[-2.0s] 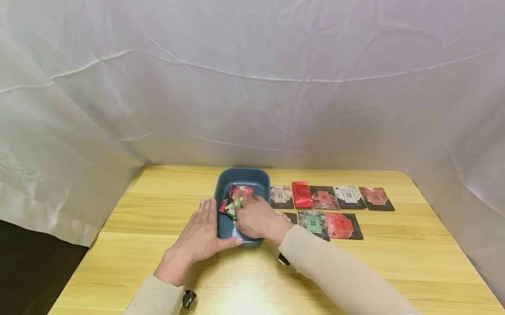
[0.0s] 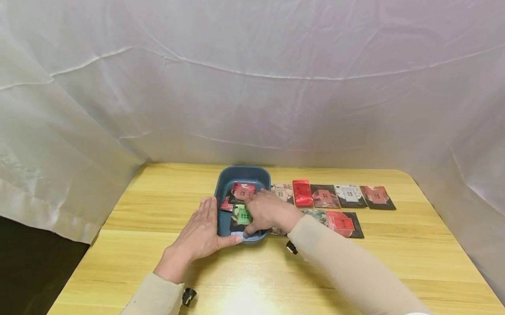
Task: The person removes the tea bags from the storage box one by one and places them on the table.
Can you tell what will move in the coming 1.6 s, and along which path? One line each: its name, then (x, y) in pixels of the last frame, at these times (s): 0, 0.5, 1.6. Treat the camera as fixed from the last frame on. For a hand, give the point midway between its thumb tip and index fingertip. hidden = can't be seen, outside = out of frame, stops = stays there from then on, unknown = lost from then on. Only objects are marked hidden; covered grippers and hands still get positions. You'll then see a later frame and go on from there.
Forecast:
green and black tea bag: (242, 217) (242, 215) (253, 205)
right hand: (245, 216) (244, 214) (258, 207)

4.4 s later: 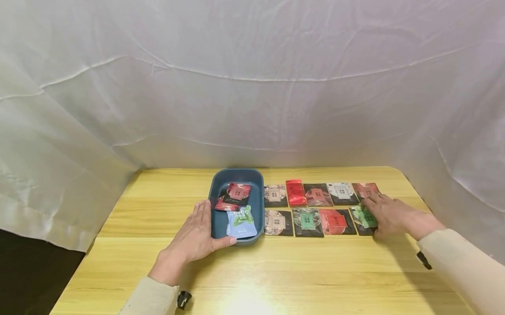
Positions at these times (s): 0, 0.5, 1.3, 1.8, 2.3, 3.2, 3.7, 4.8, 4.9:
light blue tea pouch: (241, 222) (241, 222) (241, 222) (241, 222) (241, 222) (241, 222) (230, 224) stops
right hand: (369, 219) (359, 211) (252, 192) (225, 200) (227, 202) (236, 219) stops

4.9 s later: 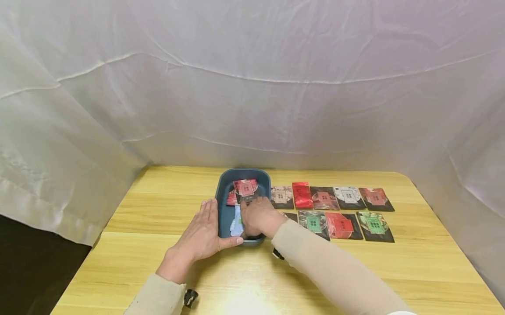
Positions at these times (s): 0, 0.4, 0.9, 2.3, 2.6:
light blue tea pouch: (238, 223) (240, 223) (251, 222) (266, 210) hidden
right hand: (242, 218) (244, 219) (254, 216) (269, 215) unknown

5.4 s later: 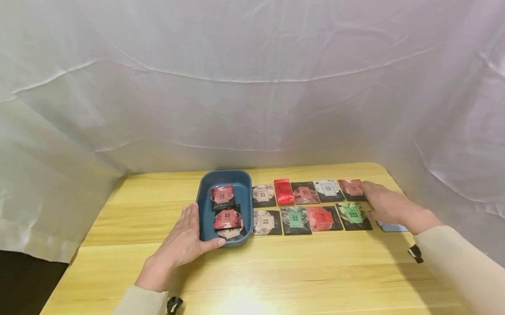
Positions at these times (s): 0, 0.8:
right hand: (362, 199) (256, 196)

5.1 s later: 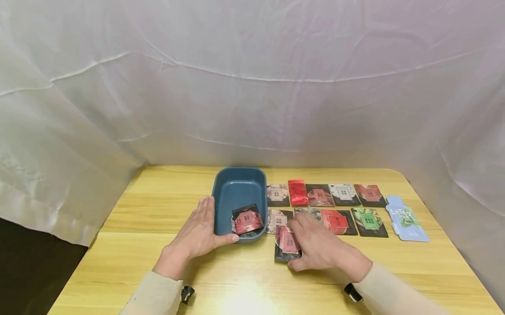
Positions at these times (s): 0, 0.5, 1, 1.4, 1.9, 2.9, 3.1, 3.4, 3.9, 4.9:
pink-red and black tea bag: (287, 242) (282, 253) stops
crimson and black tea bag: (247, 220) (247, 220) (247, 220) (247, 220) (246, 221) (241, 223) (240, 221) (238, 216) (240, 209) (284, 216)
right hand: (289, 245) (283, 254) (282, 248) (276, 209) (250, 208) (246, 219) (246, 219) (244, 216) (246, 206) (287, 213)

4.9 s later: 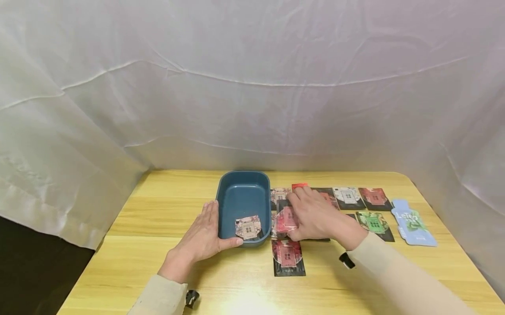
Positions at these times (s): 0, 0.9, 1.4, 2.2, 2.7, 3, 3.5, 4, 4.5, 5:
crimson and black tea bag: (287, 219) (321, 250) (322, 260) (316, 269) stops
beige and black tea bag: (249, 228) (249, 228) (249, 228) (249, 228) (249, 228) (247, 229) (244, 217) (241, 217) (240, 215) (254, 201)
right hand: (290, 216) (320, 248) (318, 257) (303, 228) (255, 219) (253, 228) (247, 212) (247, 222) (246, 215) (259, 204)

